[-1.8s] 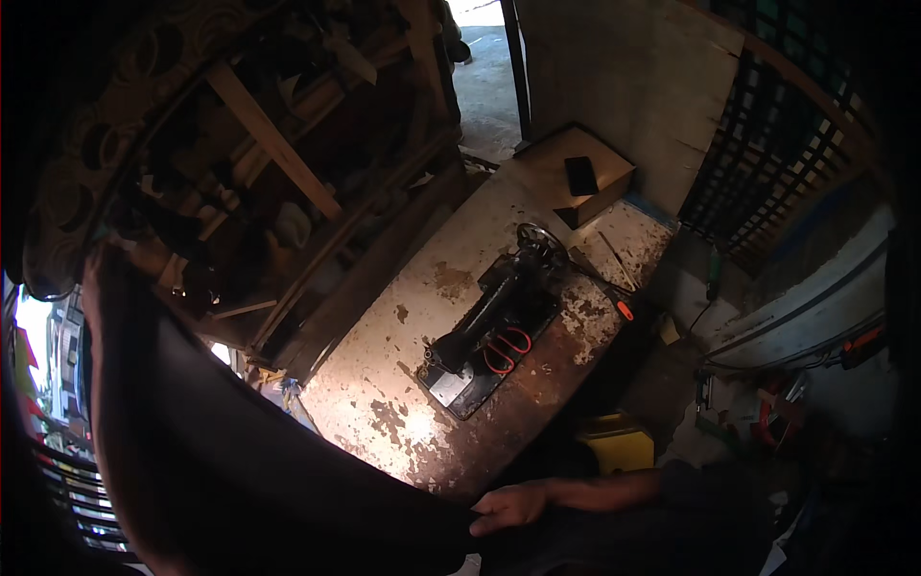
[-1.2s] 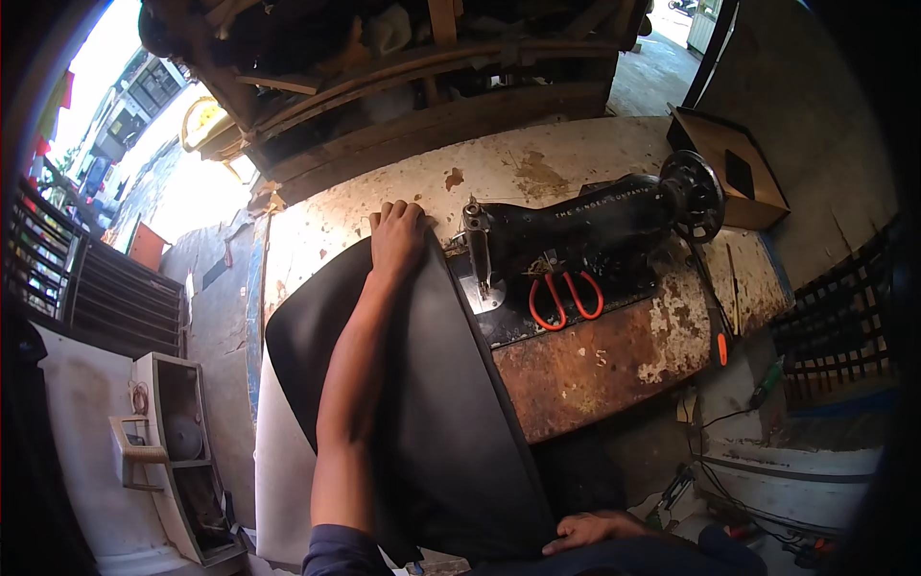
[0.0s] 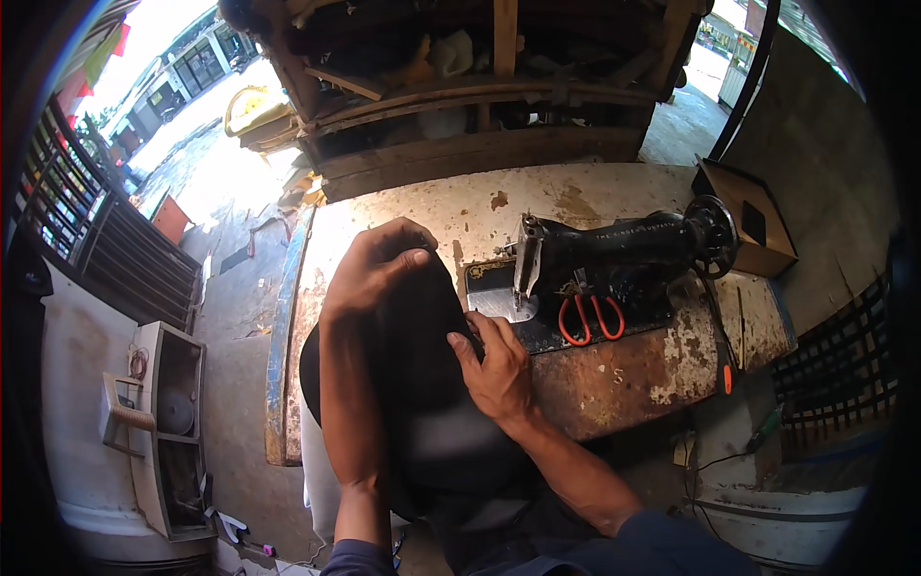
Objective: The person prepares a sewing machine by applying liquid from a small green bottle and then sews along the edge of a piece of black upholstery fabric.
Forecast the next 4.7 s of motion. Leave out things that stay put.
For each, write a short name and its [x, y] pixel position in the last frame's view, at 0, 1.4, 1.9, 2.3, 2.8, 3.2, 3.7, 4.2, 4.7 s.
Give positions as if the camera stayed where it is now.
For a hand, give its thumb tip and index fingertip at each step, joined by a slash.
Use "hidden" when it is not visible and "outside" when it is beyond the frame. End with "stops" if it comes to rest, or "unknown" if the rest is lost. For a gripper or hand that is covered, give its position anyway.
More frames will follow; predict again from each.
black upholstery fabric: [424, 389] [448, 419] [444, 415] [440, 421] [448, 422] [453, 414] stops
left hand: [431, 255]/[429, 248] [504, 309]/[496, 300] [491, 345]/[497, 317] [489, 368]/[507, 332] [511, 368]/[520, 331] [507, 366]/[521, 322] [502, 364]/[514, 321] [504, 370]/[522, 321] [510, 363]/[524, 317]
right hand: [457, 335]/[468, 314] [502, 341]/[505, 347] [508, 346]/[513, 356] [507, 349]/[513, 363] [520, 364]/[525, 390] [529, 307]/[542, 303] [528, 339]/[533, 338] [574, 413]/[576, 402] [703, 183]/[716, 196]

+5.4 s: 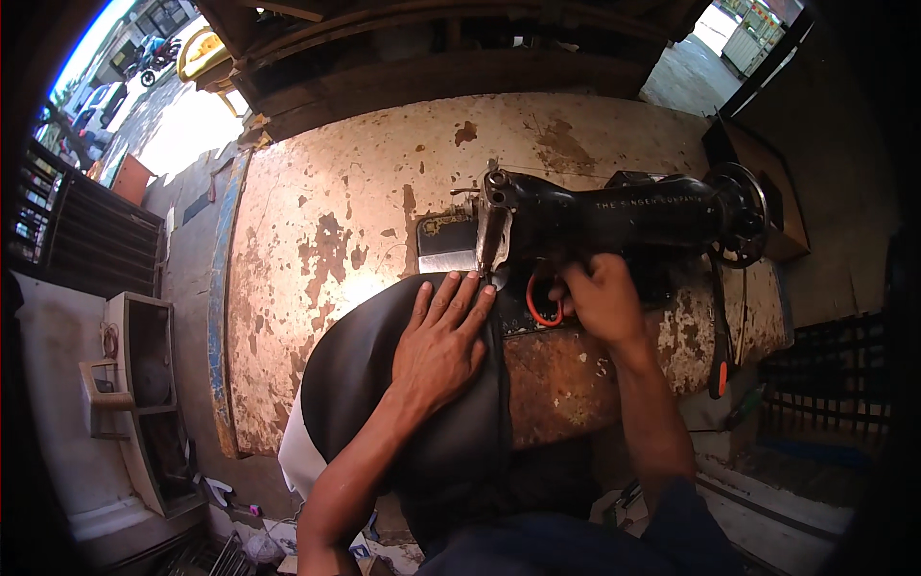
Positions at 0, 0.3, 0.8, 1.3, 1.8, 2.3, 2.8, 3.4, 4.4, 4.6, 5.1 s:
black upholstery fabric: [410, 392] [409, 391] [411, 390] [409, 386] [415, 382] [411, 373] [409, 366] [393, 394] [427, 354] hidden hidden
left hand: [473, 339]/[491, 287] [475, 336]/[493, 285] [475, 338]/[494, 286] [470, 331]/[491, 280] [467, 324]/[489, 275] [373, 475]/[326, 476] [348, 479]/[326, 476] [335, 489]/[336, 474] [213, 265]/[195, 247] [421, 294]/[427, 240] [558, 219]/[550, 175]
right hand: [554, 264]/[547, 272] [518, 219]/[515, 202] [517, 228]/[506, 199] [516, 235]/[505, 207] [519, 262]/[511, 272] [474, 452]/[494, 452] [484, 436]/[498, 451] [486, 436]/[480, 438] [467, 464]/[473, 446] [501, 452]/[499, 440] [775, 548]/[786, 531]

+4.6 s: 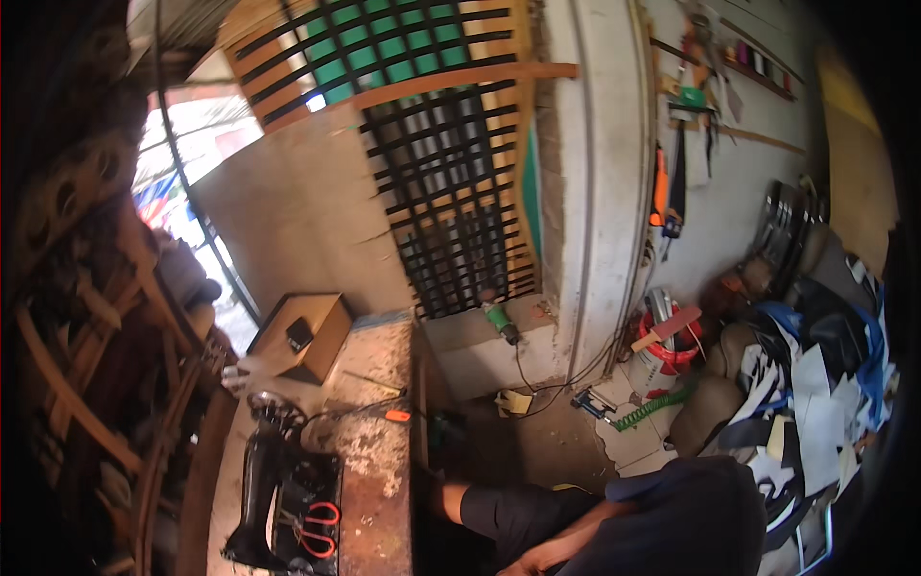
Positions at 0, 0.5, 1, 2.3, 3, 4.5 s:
small green bottle with red nozzle: [691, 98] [691, 98] [691, 98] [293, 552] [295, 556] [331, 348]
left hand: outside [284, 517]/[260, 510] outside outside/[332, 571] [364, 575]/[332, 568] outside
right hand: [480, 575]/[485, 571] [550, 293]/[534, 285] [658, 89]/[657, 79] [300, 562]/[286, 539] [301, 553]/[295, 536] [323, 351]/[333, 341]

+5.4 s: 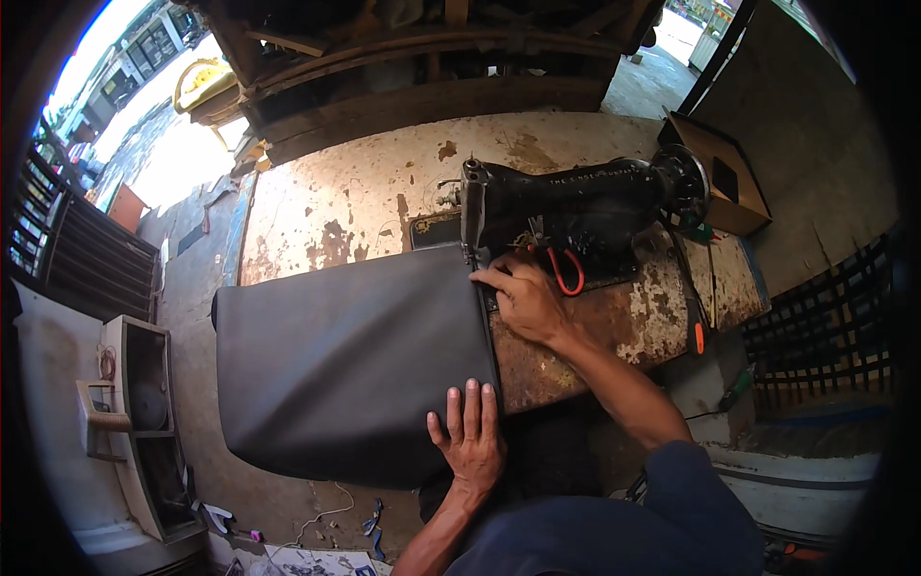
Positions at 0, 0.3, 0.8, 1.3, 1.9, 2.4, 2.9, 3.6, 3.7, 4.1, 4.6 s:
black upholstery fabric: [360, 360] [362, 363] [362, 369] [361, 371] [357, 370] [367, 363] [365, 350] [368, 354] [367, 344] [369, 334] [368, 319]
left hand: [488, 414]/[486, 388] [487, 415]/[488, 388] [482, 432]/[479, 428] [474, 466]/[484, 447] [468, 349]/[466, 298] [474, 361]/[481, 311] [477, 365]/[485, 313] unknown
right hand: [506, 287]/[480, 274] [506, 296]/[479, 290] [507, 377]/[500, 372] [495, 423]/[483, 432] [488, 436]/[497, 459] [502, 456]/[509, 481] [506, 465]/[528, 490] [510, 440]/[524, 470] [509, 438]/[526, 468] [508, 425]/[522, 459] [500, 418]/[509, 447]

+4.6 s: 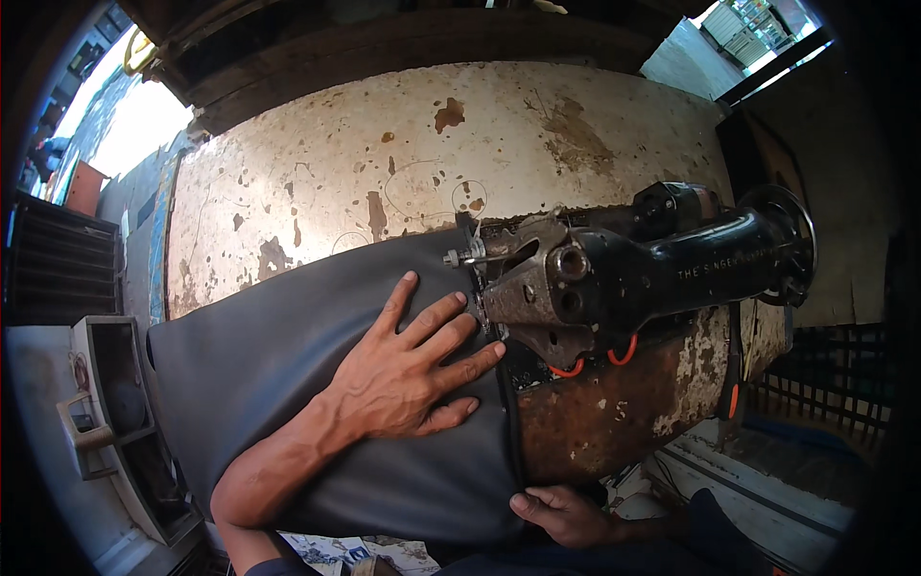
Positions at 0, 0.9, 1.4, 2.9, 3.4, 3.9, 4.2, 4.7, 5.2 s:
black upholstery fabric: [338, 382] [336, 391] [338, 386] [335, 347] [338, 341] [332, 361] [309, 384] [323, 402] [318, 372]
left hand: [472, 401]/[499, 347] [472, 457]/[496, 386] [472, 459]/[491, 395] [464, 426]/[489, 360] [453, 410]/[483, 346] [203, 404]/[176, 375] [174, 421]/[184, 416] [156, 366]/[157, 361] [155, 356]/[158, 356]
right hand: [512, 496]/[519, 517] [507, 508]/[507, 502] [551, 401]/[556, 373] [451, 205]/[479, 190] [448, 189]/[469, 174] [514, 511]/[515, 502] [470, 497]/[462, 466] [504, 521]/[489, 516] [463, 484]/[474, 474]

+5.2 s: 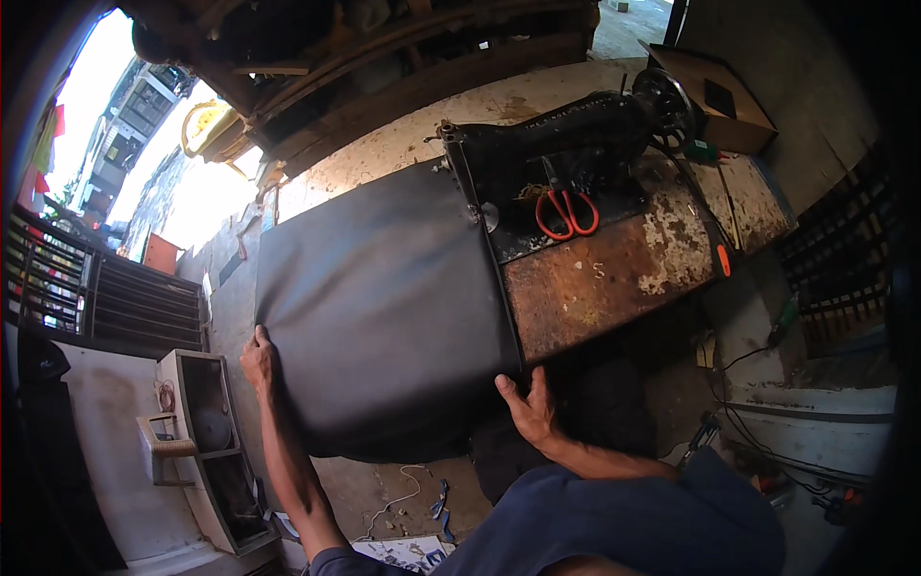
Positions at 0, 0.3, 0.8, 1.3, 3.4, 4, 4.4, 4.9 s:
black upholstery fabric: [386, 310] [384, 310] [396, 306] [392, 302] [388, 257] [391, 240] stops
left hand: [256, 325]/[257, 333] [256, 326]/[256, 335] [415, 270]/[403, 241] [496, 303]/[488, 252] [493, 295]/[490, 243] [489, 281]/[493, 254] [486, 279]/[490, 257] [486, 262]/[487, 245]
right hand: [499, 379]/[514, 382] [509, 397]/[518, 420] [519, 399]/[535, 418] [514, 411]/[536, 425] [439, 149]/[451, 147] [436, 135]/[446, 142] [429, 128]/[439, 134] [427, 123]/[436, 127]

